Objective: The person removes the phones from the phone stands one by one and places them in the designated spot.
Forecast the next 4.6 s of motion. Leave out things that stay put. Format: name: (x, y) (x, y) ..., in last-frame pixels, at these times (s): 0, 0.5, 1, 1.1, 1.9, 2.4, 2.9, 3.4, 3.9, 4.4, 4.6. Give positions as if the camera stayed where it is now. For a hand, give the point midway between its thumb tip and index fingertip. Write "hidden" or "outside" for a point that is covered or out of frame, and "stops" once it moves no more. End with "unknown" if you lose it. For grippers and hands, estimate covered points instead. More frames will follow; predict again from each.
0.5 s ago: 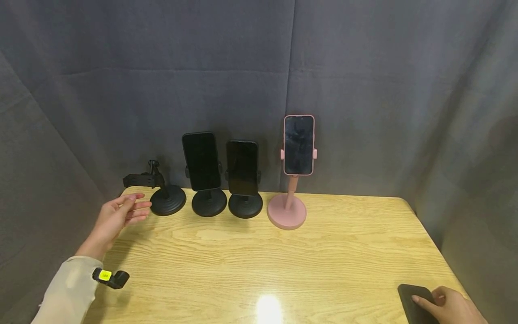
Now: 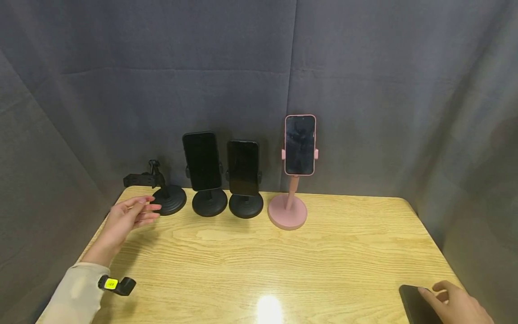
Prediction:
left hand: (159, 197) (170, 202) (180, 204) (182, 205) (193, 209) (195, 205) (195, 203) (194, 198) (192, 193) (191, 187) (191, 183)

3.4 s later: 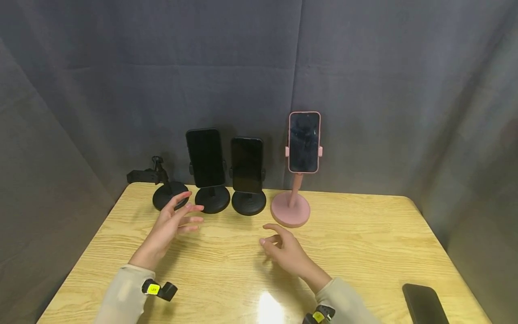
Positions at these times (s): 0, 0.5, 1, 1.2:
left hand: (197, 195) (195, 191) (194, 184) (194, 180)
right hand: (262, 229) (249, 216) (235, 203) (229, 196)

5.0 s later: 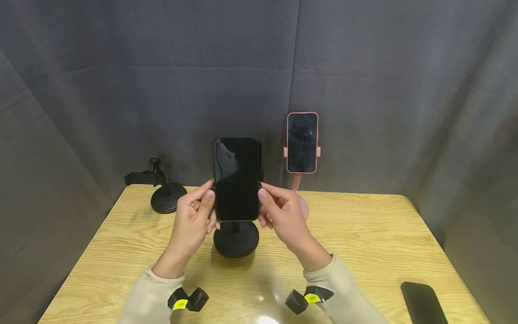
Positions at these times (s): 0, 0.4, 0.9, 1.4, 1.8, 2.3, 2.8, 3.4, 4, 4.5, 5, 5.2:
large black smartphone: hidden (257, 186) (271, 193) (275, 198) (277, 201) (277, 203) stops
black phone stand with smooth base: hidden (249, 234) (263, 237) (267, 241) stops

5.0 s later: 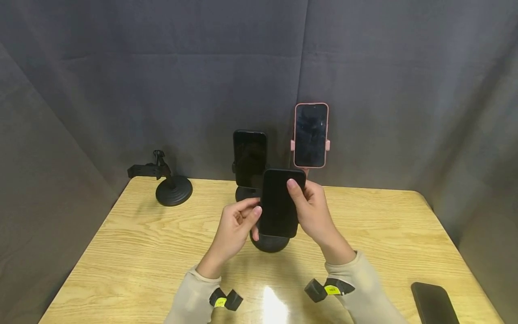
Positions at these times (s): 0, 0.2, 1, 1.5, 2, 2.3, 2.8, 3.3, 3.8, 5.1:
large black smartphone: (282, 203) (282, 204) (282, 203) (281, 202) (279, 203) (279, 203) (278, 203) (278, 202) (280, 198) (277, 192)
right hand: (283, 183) (283, 183) (282, 181) (281, 180) (280, 178) (281, 178) (280, 178) (280, 178) (282, 173) (279, 165)

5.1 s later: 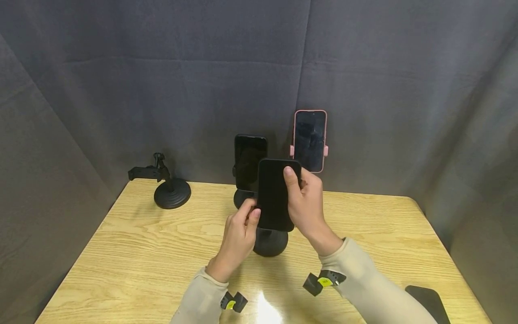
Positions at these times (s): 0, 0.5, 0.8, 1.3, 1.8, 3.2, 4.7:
large black smartphone: (278, 195) (278, 193) (278, 191) (279, 189) (281, 187) (277, 184) (282, 183)
right hand: (280, 169) (280, 166) (280, 165) (280, 162) (284, 160) (277, 158) (288, 159)

